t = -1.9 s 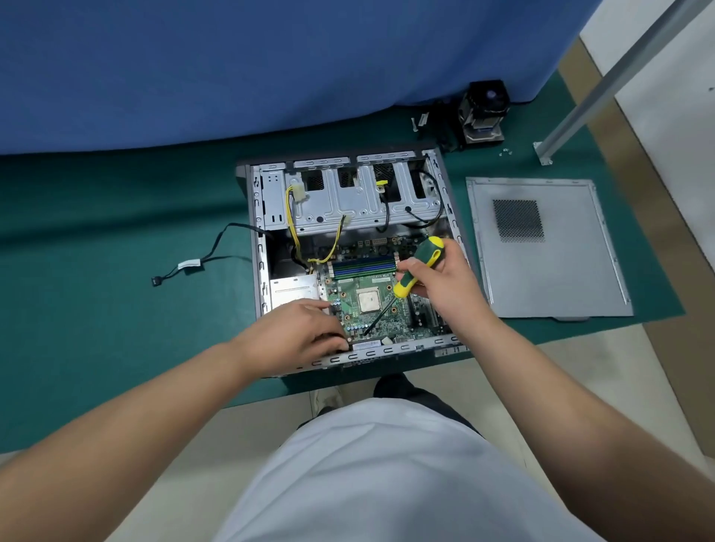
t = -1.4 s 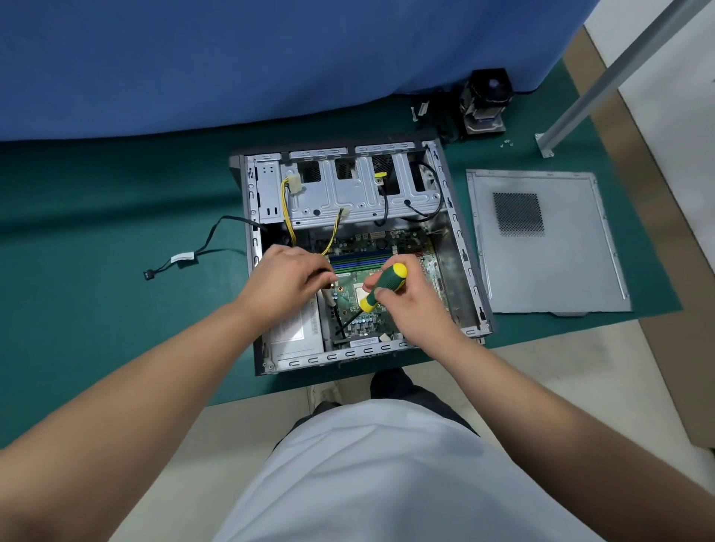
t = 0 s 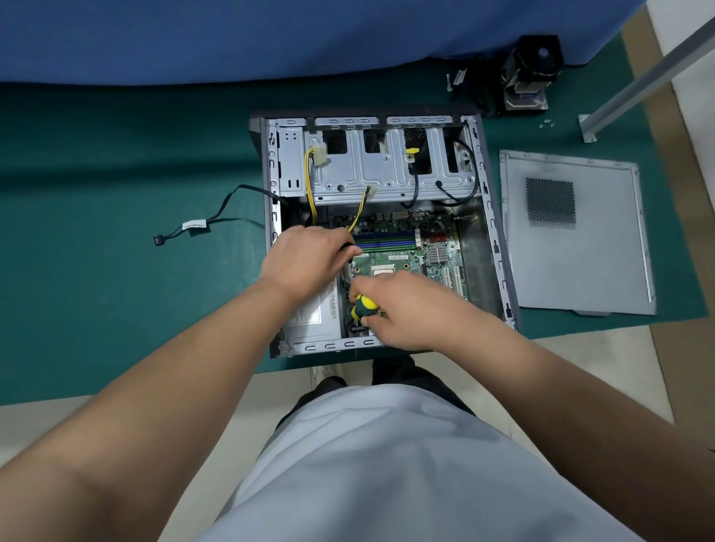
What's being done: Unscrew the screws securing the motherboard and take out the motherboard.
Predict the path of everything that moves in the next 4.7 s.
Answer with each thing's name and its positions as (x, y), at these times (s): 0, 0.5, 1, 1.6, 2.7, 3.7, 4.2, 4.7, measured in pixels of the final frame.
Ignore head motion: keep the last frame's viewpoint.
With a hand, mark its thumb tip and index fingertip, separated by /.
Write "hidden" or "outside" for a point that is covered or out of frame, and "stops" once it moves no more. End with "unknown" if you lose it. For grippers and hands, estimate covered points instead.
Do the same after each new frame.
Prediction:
left hand: (354, 245)/(344, 247) (335, 262)/(333, 244) (322, 271)/(319, 243) stops
right hand: (362, 316)/(357, 297) (341, 307)/(354, 284) (369, 303)/(376, 278) (358, 309)/(370, 281) (376, 313)/(358, 281) (374, 308)/(370, 279) (394, 312)/(372, 299) (390, 308)/(372, 294)

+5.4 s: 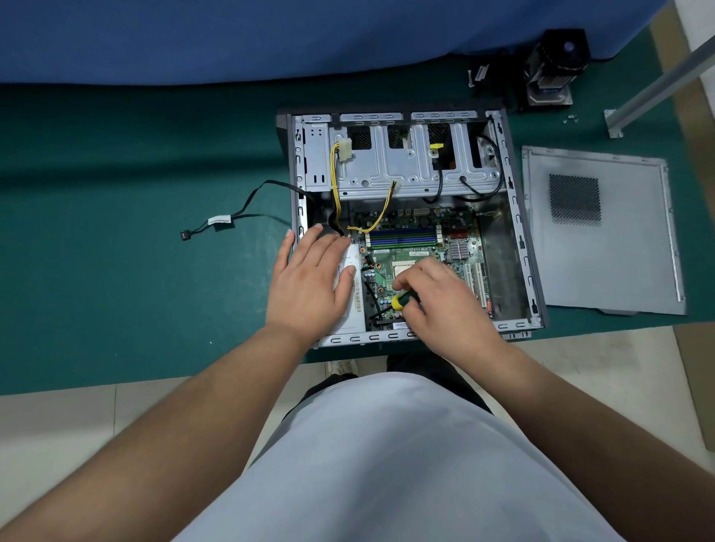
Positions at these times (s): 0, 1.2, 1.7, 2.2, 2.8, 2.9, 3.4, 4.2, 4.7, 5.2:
green and yellow screwdriver: (400, 301) (402, 297) (410, 295) (501, 240) (554, 180) (562, 176) (640, 114) (551, 149) (549, 138) (506, 123)
small silver screw: hidden hidden (369, 312) (396, 254) (427, 217) (432, 214) hidden hidden hidden hidden
left hand: (345, 264)/(341, 239) (345, 265)/(341, 239) (347, 264)/(344, 239) (385, 225)/(399, 219) (453, 209)/(460, 202) (460, 205)/(466, 198) (512, 161)/(503, 166) (521, 163)/(528, 147) (463, 128)/(464, 101) (457, 139)/(444, 95)
right hand: (415, 301)/(398, 286) (412, 302)/(407, 288) (421, 296)/(420, 282) (539, 231)/(542, 218) (597, 161)/(605, 154) (593, 152)/(596, 153) (605, 97)/(625, 86) (526, 155)/(530, 151) (532, 137)/(532, 140) (497, 133)/(504, 134)

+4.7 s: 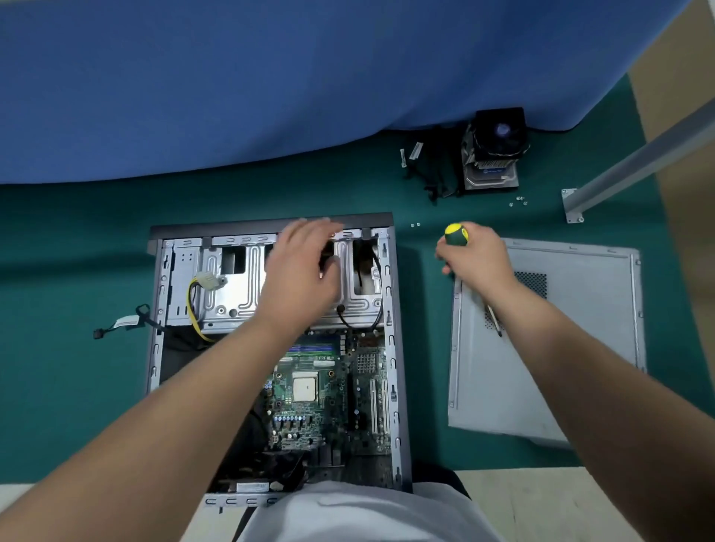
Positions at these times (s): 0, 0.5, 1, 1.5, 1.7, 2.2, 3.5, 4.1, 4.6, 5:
green and yellow screwdriver: (460, 248) (434, 212) (448, 208) (378, 337) (336, 364) (347, 421) (359, 445) (359, 452) stops
left hand: (332, 258)/(336, 225) (332, 264)/(319, 216) (334, 269)/(322, 219) (371, 391)/(383, 361) (317, 395)/(332, 389) (241, 389)/(257, 355) (232, 378)/(238, 331) stops
right hand: (441, 246)/(442, 247) (426, 222)/(432, 224) (426, 216)/(435, 212) (380, 283)/(384, 283) (324, 357)/(352, 317) (341, 416)/(350, 386) (353, 446)/(355, 406) (354, 454)/(358, 421) stops

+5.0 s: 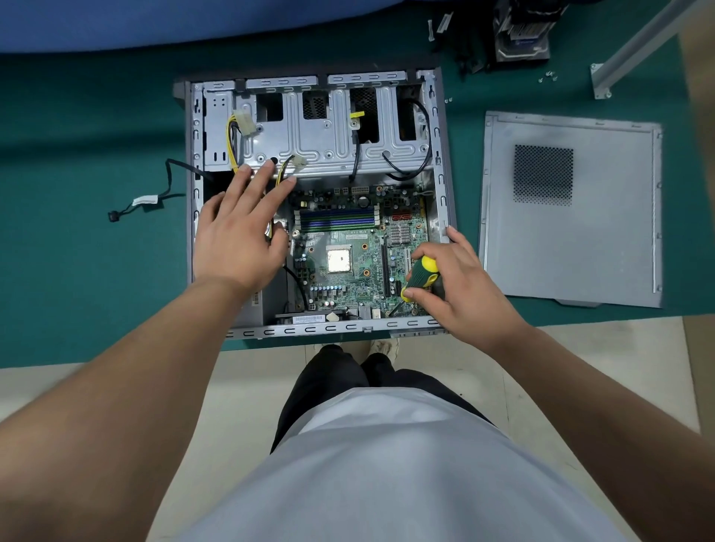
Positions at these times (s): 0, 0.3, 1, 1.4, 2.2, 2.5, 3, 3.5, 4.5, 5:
green and yellow screwdriver: (414, 284) (414, 283) (397, 301) (402, 311) (408, 295) (409, 297) (405, 295) (398, 299) (402, 290) (406, 292)
left hand: (277, 226)/(284, 176) (276, 226)/(284, 176) (276, 226)/(283, 176) (277, 226)/(284, 177) (276, 227)/(284, 177) (277, 227)/(285, 178) (277, 226)/(289, 192) (274, 226)/(283, 201) stops
right hand: (409, 289)/(415, 255) (409, 289)/(415, 257) (400, 295)/(410, 287) (401, 317)/(396, 293) (396, 299)/(395, 275) (406, 301)/(398, 272) (409, 299)/(398, 281) (406, 295)/(398, 281) (403, 283)/(386, 263) (415, 291)/(394, 278)

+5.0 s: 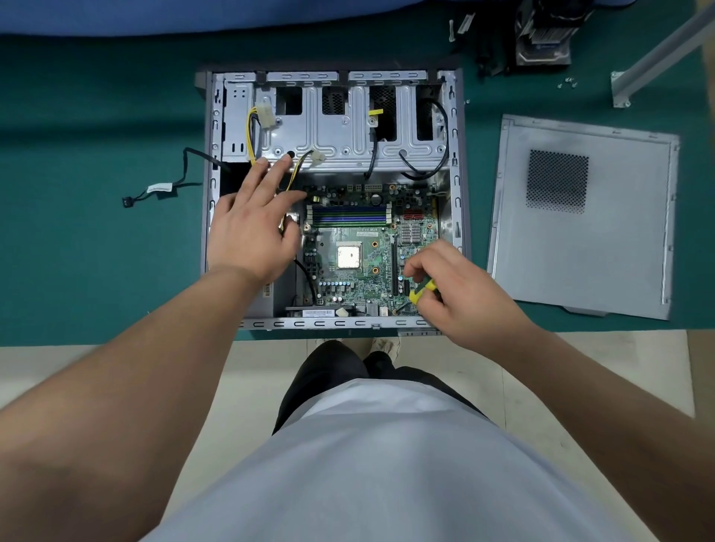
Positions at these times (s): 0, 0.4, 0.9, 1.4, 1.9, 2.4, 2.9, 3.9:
green and yellow screwdriver: (419, 292) (420, 293) (431, 280) (441, 247) (418, 239) (473, 198) (502, 124) (519, 95)
small silver screw: hidden (394, 311) (391, 299) (363, 266) (349, 241) (373, 215) hidden hidden
left hand: (290, 221)/(299, 196) (290, 220)/(300, 196) (292, 219)/(301, 194) (314, 218)/(328, 200) (337, 243)/(355, 242) (364, 215)/(372, 203) (460, 120)/(470, 129) (407, 88)/(402, 45)
right hand: (428, 291)/(407, 277) (431, 292)/(412, 280) (440, 277)/(428, 264) (470, 234)/(470, 215) (458, 228)/(465, 212) (507, 153)/(494, 161) (455, 136)/(463, 121) (498, 102)/(498, 112)

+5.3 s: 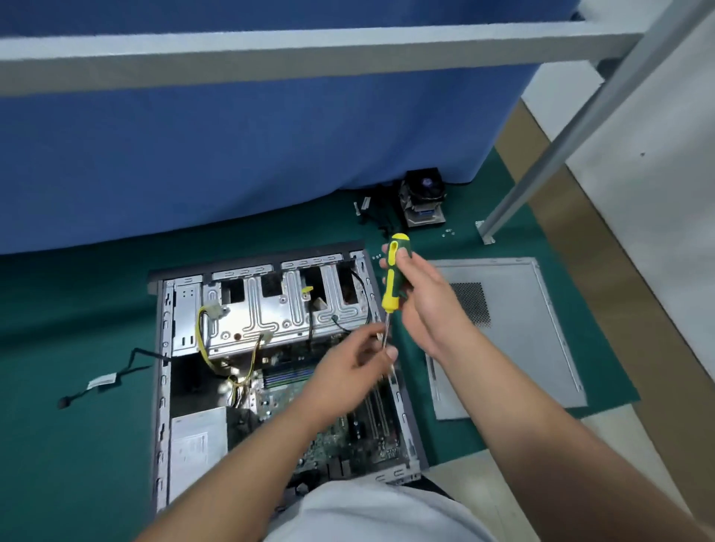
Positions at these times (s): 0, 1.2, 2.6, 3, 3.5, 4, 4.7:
green and yellow screwdriver: (392, 293) (390, 423) (382, 455) (379, 462) (384, 461) (389, 459) (382, 459)
left hand: (396, 349)/(399, 329) (250, 377)/(251, 334) (245, 380)/(250, 336) stops
right hand: (396, 252)/(382, 251) (383, 424)/(385, 398) (361, 461)/(384, 438) (389, 471)/(386, 453) (381, 464)/(395, 446) (388, 469)/(394, 440) (384, 457)/(380, 442)

